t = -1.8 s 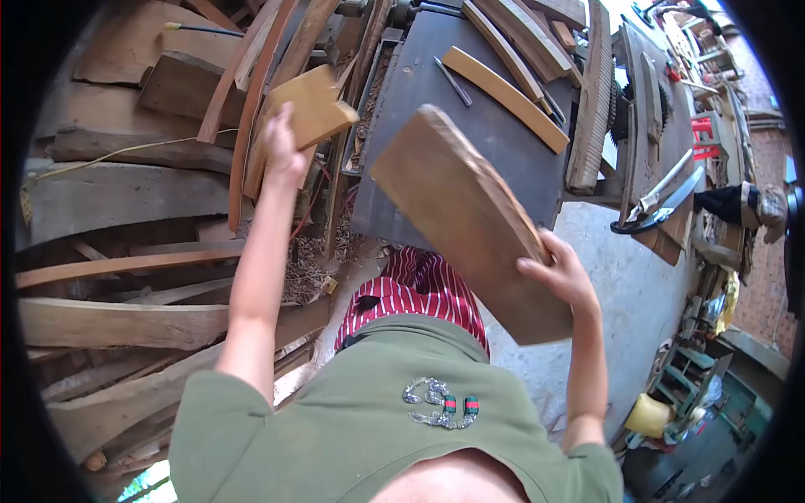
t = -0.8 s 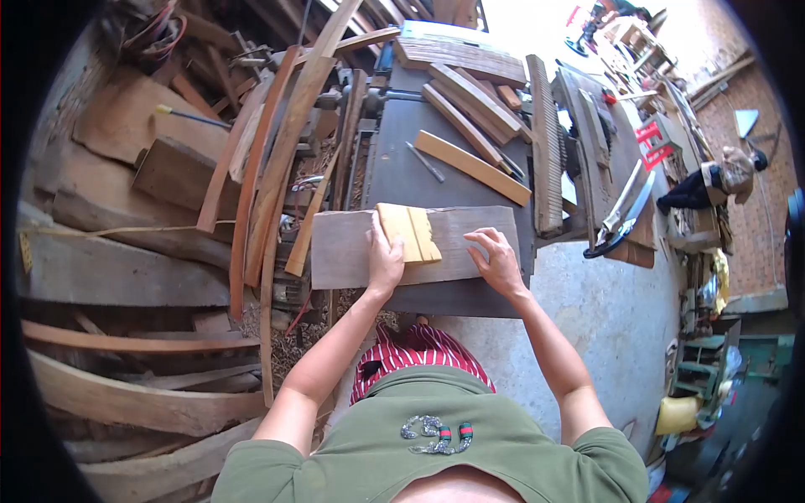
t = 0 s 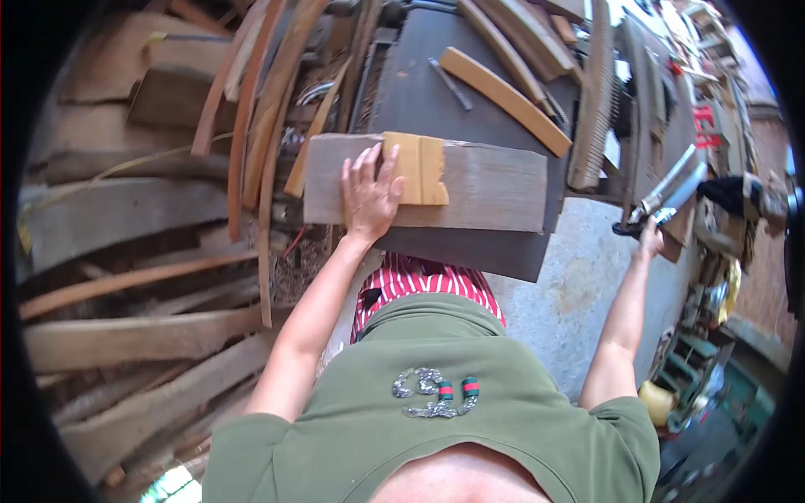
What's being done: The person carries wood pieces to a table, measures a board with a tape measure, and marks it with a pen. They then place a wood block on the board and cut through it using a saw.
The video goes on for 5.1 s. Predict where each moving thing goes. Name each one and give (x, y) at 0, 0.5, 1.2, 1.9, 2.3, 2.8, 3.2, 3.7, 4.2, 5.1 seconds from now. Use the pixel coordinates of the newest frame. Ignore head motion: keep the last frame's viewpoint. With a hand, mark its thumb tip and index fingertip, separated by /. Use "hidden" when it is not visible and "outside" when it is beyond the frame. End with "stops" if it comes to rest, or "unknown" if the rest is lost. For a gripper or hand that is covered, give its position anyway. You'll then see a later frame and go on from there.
small yellow wood block: (414, 169) (409, 172) (407, 185) (415, 174) (417, 173) (416, 174) stops
black-handled hand saw: (673, 201) (711, 223) (455, 228) (410, 250) (409, 271) (414, 263) (410, 227) (407, 225) (410, 234) (396, 210)
left hand: (401, 178)/(392, 147) (408, 161)/(390, 126) (379, 192)/(366, 162) (406, 164)/(387, 134) (402, 148)/(393, 126) (400, 147)/(396, 128) (398, 149)/(393, 131) stops
right hand: (649, 214)/(649, 221) (675, 243)/(669, 250) (460, 276)/(458, 273) (427, 300)/(440, 288) (420, 312)/(433, 297) (423, 293)/(431, 287) (421, 269)/(429, 266) (421, 269)/(427, 266) (421, 274)/(429, 266) (417, 254)/(425, 248)

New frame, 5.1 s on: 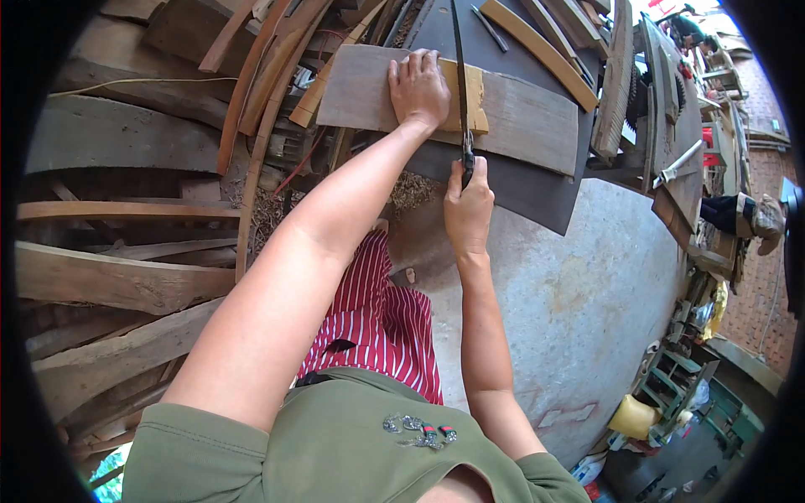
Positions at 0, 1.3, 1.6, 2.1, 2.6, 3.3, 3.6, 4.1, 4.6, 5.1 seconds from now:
black-handled hand saw: (463, 91) (465, 164) (462, 154) (461, 159) (462, 164) (462, 130) (463, 165) (465, 168) (464, 173) (468, 134)
right hand: (459, 178)/(467, 174) (458, 242)/(462, 243) (455, 241)/(458, 242) (451, 250)/(458, 243) (453, 249)/(460, 243) (458, 207)/(464, 208) (456, 249)/(461, 247) (456, 244)/(460, 240) (457, 253)/(461, 252) (461, 205)/(475, 197)

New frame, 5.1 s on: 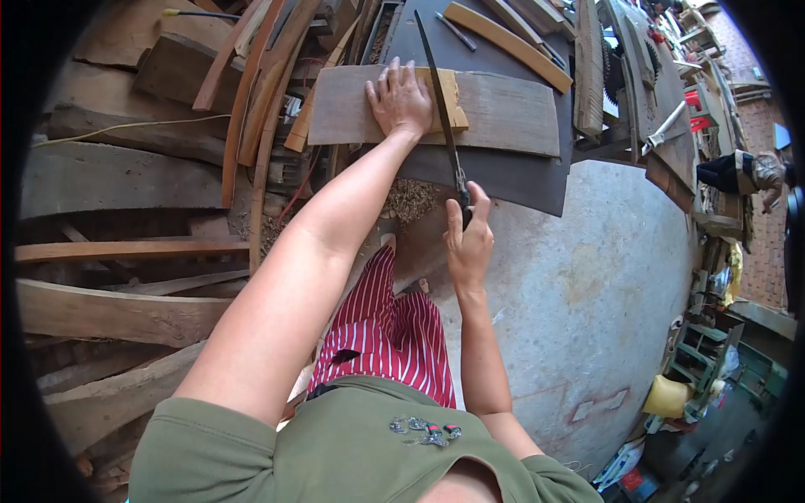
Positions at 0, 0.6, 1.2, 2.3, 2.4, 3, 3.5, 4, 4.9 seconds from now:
black-handled hand saw: (448, 131) (454, 165) (447, 143) (444, 105) (449, 126) (458, 165) (456, 164) (455, 160) (460, 152)
right hand: (453, 202)/(467, 193) (460, 246)/(469, 236) (455, 216)/(464, 207) (452, 179)/(461, 174) (456, 204)/(466, 196) (462, 239)/(470, 230) (461, 245)/(468, 233) (461, 239)/(468, 229) (464, 226)/(471, 220)

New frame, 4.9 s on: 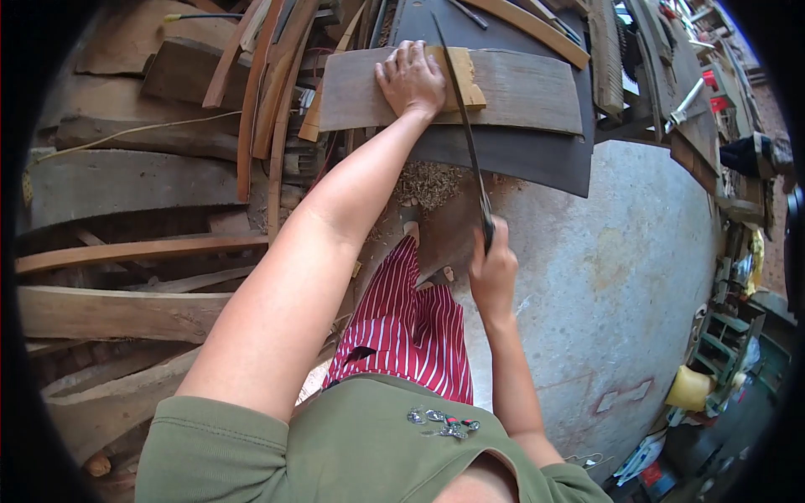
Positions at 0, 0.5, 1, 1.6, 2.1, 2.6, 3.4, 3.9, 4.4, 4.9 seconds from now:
black-handled hand saw: (469, 136) (469, 145) (467, 141) (469, 149) (468, 150) (467, 148) (455, 95) (454, 96) (452, 107) (453, 102)
right hand: (477, 219)/(485, 212) (478, 237)/(486, 223) (477, 235)/(485, 223) (477, 242)/(486, 229) (478, 246)/(485, 232) (477, 241)/(486, 228) (467, 183)/(476, 174) (464, 188)/(474, 178) stops

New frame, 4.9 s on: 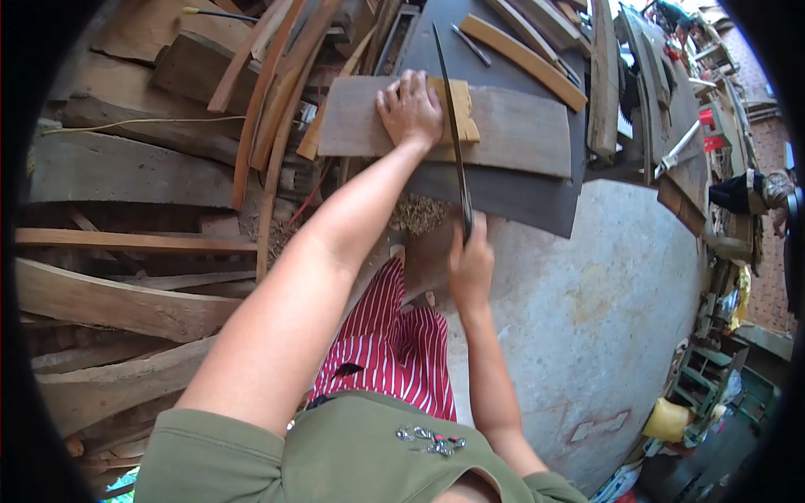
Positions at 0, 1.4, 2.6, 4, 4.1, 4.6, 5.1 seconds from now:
black-handled hand saw: (457, 142) (453, 110) (457, 132) (453, 129) (451, 115) (452, 121) (455, 124)
right hand: (459, 230)/(468, 220) (459, 200)/(469, 193) (464, 225)/(472, 217) (461, 222)/(470, 213) (460, 206)/(467, 198) (459, 212)/(468, 205) (460, 216)/(470, 206)

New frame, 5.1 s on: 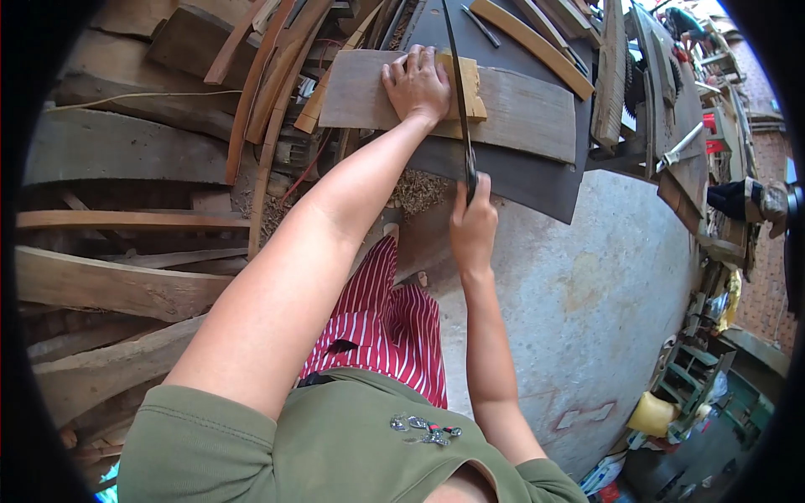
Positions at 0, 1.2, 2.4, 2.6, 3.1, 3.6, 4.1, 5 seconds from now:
black-handled hand saw: (462, 101) (462, 110) (467, 162) (463, 121) (465, 153) (460, 108) (465, 142) (467, 145)
right hand: (463, 193)/(473, 184) (462, 202)/(472, 194) (462, 251)/(472, 239) (464, 212)/(473, 202) (465, 244)/(472, 237) (462, 190)/(470, 185) (462, 227)/(474, 218) (464, 228)/(474, 220)

